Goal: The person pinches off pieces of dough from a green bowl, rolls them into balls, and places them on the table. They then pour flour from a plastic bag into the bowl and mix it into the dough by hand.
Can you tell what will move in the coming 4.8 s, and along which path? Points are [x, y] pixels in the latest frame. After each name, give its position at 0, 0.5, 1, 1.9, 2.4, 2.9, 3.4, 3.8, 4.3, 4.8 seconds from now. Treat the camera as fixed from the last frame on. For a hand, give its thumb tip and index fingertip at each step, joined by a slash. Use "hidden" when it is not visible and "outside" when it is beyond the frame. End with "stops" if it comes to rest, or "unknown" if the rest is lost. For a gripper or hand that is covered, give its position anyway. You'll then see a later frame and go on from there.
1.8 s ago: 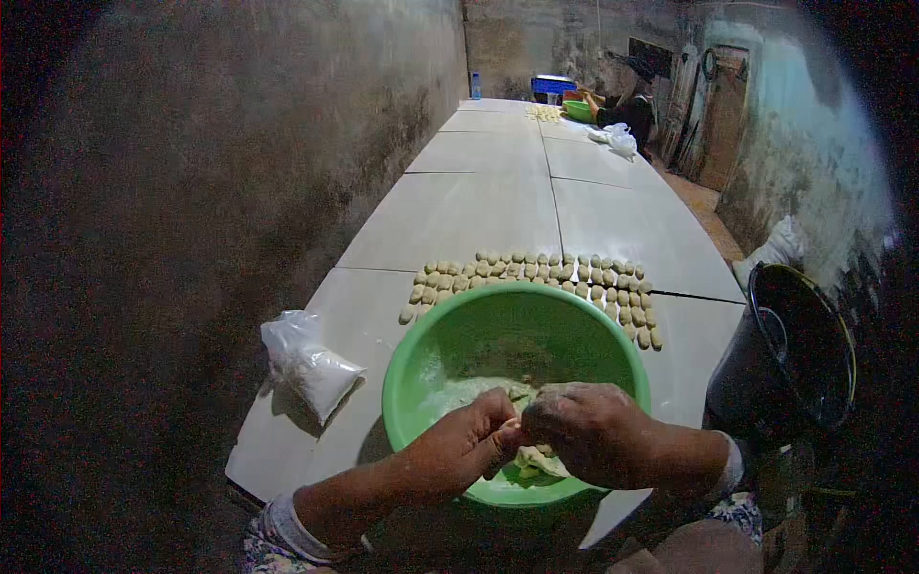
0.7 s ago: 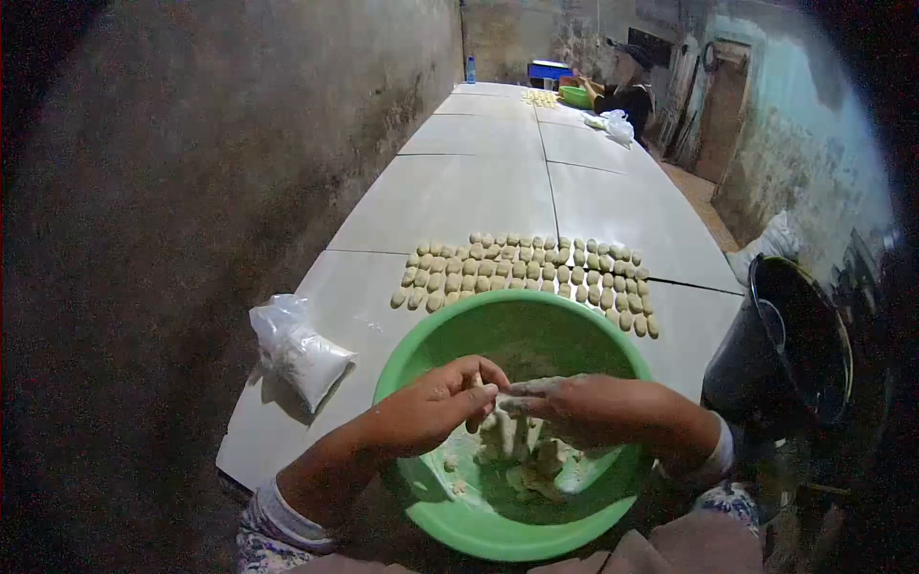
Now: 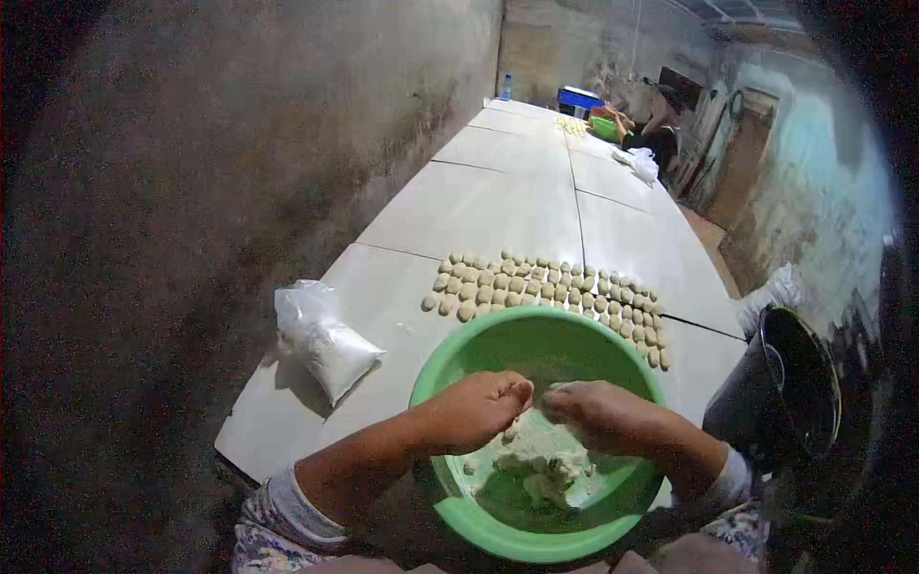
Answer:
small oval dough piece: [529, 401] [532, 402] [536, 423] [545, 427] hidden hidden hidden hidden hidden hidden
left hand: [535, 383]/[516, 412] [527, 427]/[550, 400] [542, 436]/[532, 442] [538, 448]/[580, 431] [557, 436]/[572, 428] [553, 442]/[575, 414] [549, 420]/[548, 431] [566, 452]/[584, 402] [557, 431]/[548, 430] [567, 437]/[553, 436]
right hand: [566, 421]/[558, 414] [575, 398]/[562, 376] [566, 431]/[568, 418] [571, 450]/[549, 422] [572, 439]/[560, 409] [573, 437]/[565, 424] [566, 449]/[556, 410] [577, 441]/[571, 408] [569, 457]/[559, 413] [573, 455]/[564, 413]

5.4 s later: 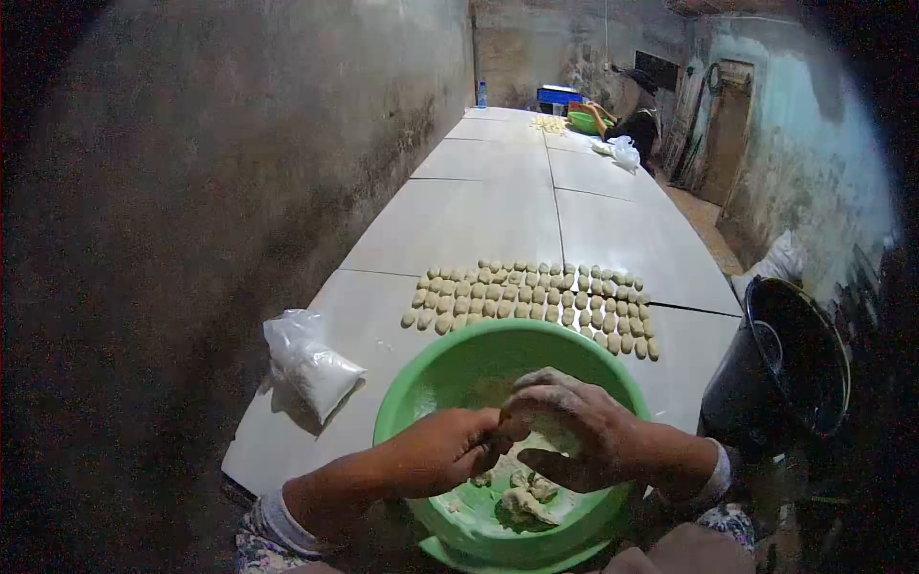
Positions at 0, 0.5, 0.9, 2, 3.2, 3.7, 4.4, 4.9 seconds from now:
small oval dough piece: [508, 422] [520, 433] [511, 429] hidden hidden [507, 412] [520, 407] [515, 425]
left hand: [501, 442]/[509, 442] [508, 447]/[527, 450] [512, 449]/[514, 456] [520, 439]/[507, 448] [509, 428]/[516, 436] [505, 420]/[509, 436] [504, 423]/[512, 432] [509, 438]/[513, 437]
right hand: [530, 436]/[515, 403] [524, 436]/[515, 418] [526, 446]/[515, 427] [527, 445]/[524, 424] [519, 434]/[519, 409] [530, 407]/[529, 393] [526, 412]/[524, 396] [526, 432]/[520, 412]

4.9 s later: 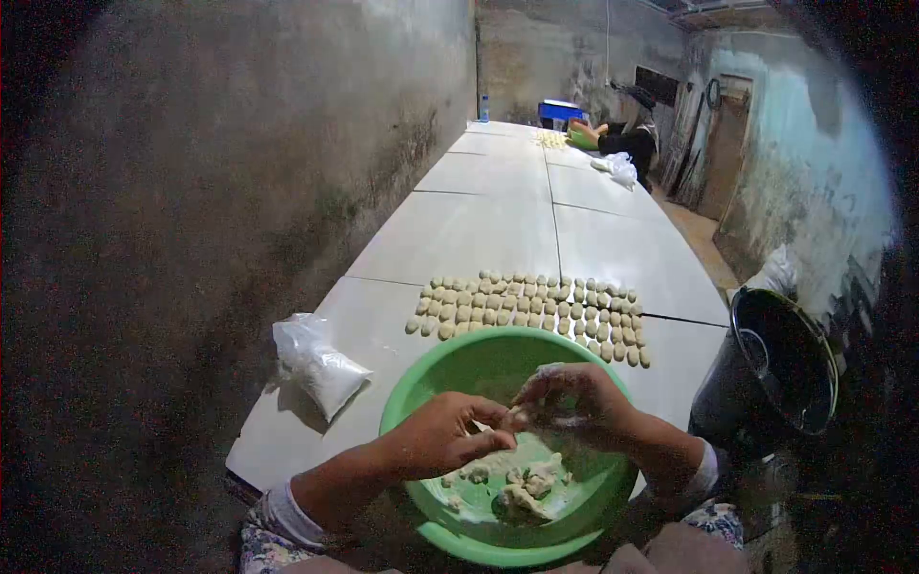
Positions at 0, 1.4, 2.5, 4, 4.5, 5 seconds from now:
green plastic bowl: [510, 448] [419, 442] [431, 462] [529, 530] stops
small oval dough piece: [515, 418] [483, 275] hidden hidden hidden hidden
ragged dough chunk: [541, 478] [541, 478] [541, 478] [522, 538] [520, 542] [526, 470]
left hand: [510, 429]/[513, 430] [334, 396]/[351, 353] [336, 398]/[351, 355] [524, 502]/[549, 465] [530, 503]/[548, 487] [533, 486]/[542, 469]
right hand: [525, 423]/[520, 406] [481, 262]/[481, 256] [520, 318]/[514, 307] [540, 552]/[529, 536] [550, 549]/[525, 542] [542, 506]/[520, 499]

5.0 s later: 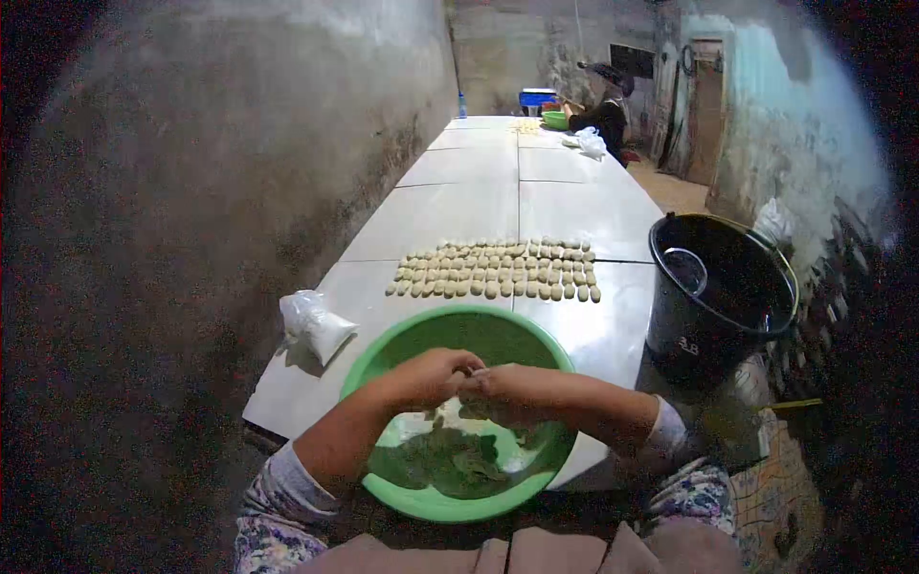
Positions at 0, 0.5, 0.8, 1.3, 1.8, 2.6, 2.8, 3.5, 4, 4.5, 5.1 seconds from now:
elongated dough lump: [472, 468] [472, 468] [472, 468] [472, 468] [472, 468] [472, 468] [472, 468] [472, 468] [472, 468] [472, 468] [454, 429]
ragged dough chunk: [470, 377] [467, 362] [459, 360] hidden hidden [469, 387] [449, 346] [464, 372] [468, 374] [471, 372] hidden
left hand: [468, 382]/[479, 372] [469, 368]/[479, 360] [464, 363]/[468, 356] [480, 385]/[484, 359] [458, 400]/[455, 403] [443, 395]/[438, 391] [438, 367]/[436, 366] [469, 372]/[469, 385] [454, 374]/[454, 378] [459, 372]/[454, 371] [482, 444]/[485, 435]
right hand: [482, 405]/[465, 400] [476, 338]/[471, 358] [465, 346]/[459, 355] [480, 338]/[478, 351] [485, 377]/[484, 365] [498, 409]/[495, 400] [502, 409]/[497, 399] [475, 356]/[469, 367] [489, 386]/[480, 375] [489, 406]/[474, 383] [508, 413]/[503, 408]

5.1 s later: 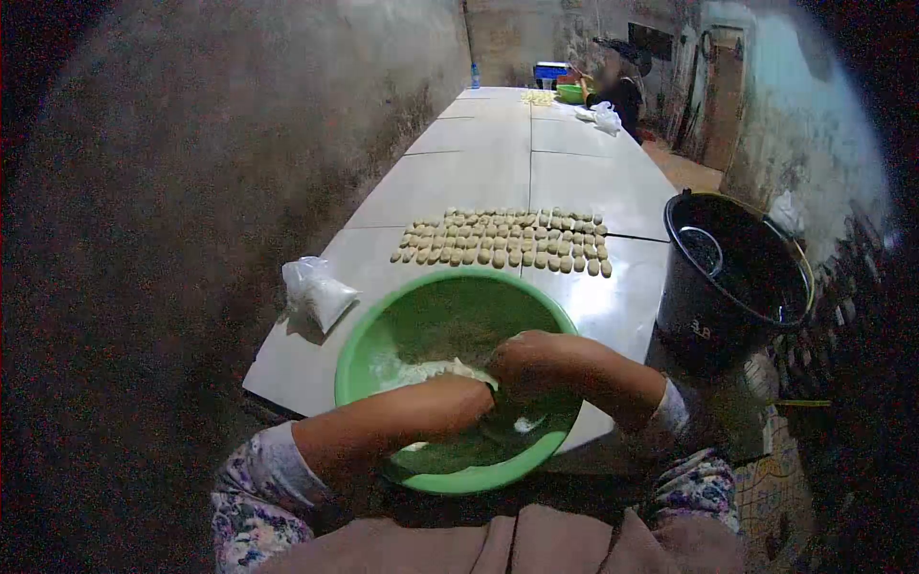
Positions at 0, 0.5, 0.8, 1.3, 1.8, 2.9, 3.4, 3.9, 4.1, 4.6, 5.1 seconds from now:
green plastic bowl: [459, 380] [459, 380] [459, 380] [459, 380] [462, 372] [479, 376] [481, 382] [485, 388] [486, 391] [481, 401] [482, 403]
elongated dough lump: [457, 402] [439, 370] [437, 383] [428, 389] [432, 447] stops
left hand: [482, 419]/[486, 410] [444, 377]/[446, 368] [438, 377]/[440, 380] [420, 381]/[425, 370] [385, 340]/[371, 310] [367, 328]/[368, 300] [370, 332]/[375, 307] [372, 333]/[380, 308] stops
right hand: [511, 387]/[506, 382] [461, 350]/[468, 348] [479, 337]/[479, 332] [493, 339]/[494, 331] [491, 331]/[483, 323] [422, 320]/[409, 328] [481, 361]/[464, 356] [487, 348]/[481, 350] [478, 386]/[483, 375] [494, 380]/[482, 378] [488, 380]/[487, 356]

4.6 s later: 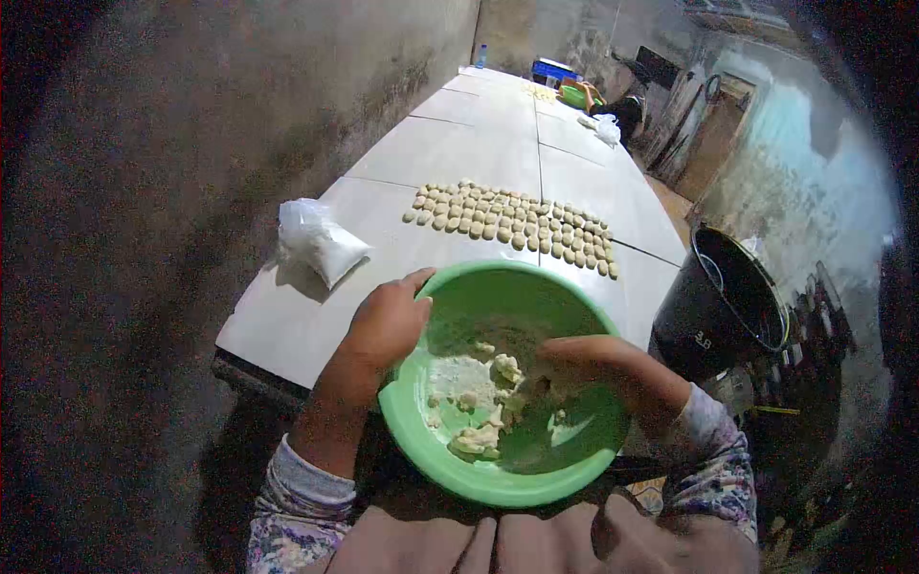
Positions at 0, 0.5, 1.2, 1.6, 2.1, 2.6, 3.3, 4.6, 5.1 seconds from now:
left hand: [428, 301]/[429, 271] [425, 301]/[427, 273] [419, 314]/[416, 284] stops
right hand: [549, 364]/[531, 361] [529, 363]/[521, 338] [558, 411]/[540, 393] [557, 416]/[542, 395] [550, 435]/[529, 422] [559, 412]/[554, 410] [555, 444]/[545, 443] [528, 354]/[519, 348] [520, 374]/[506, 367]

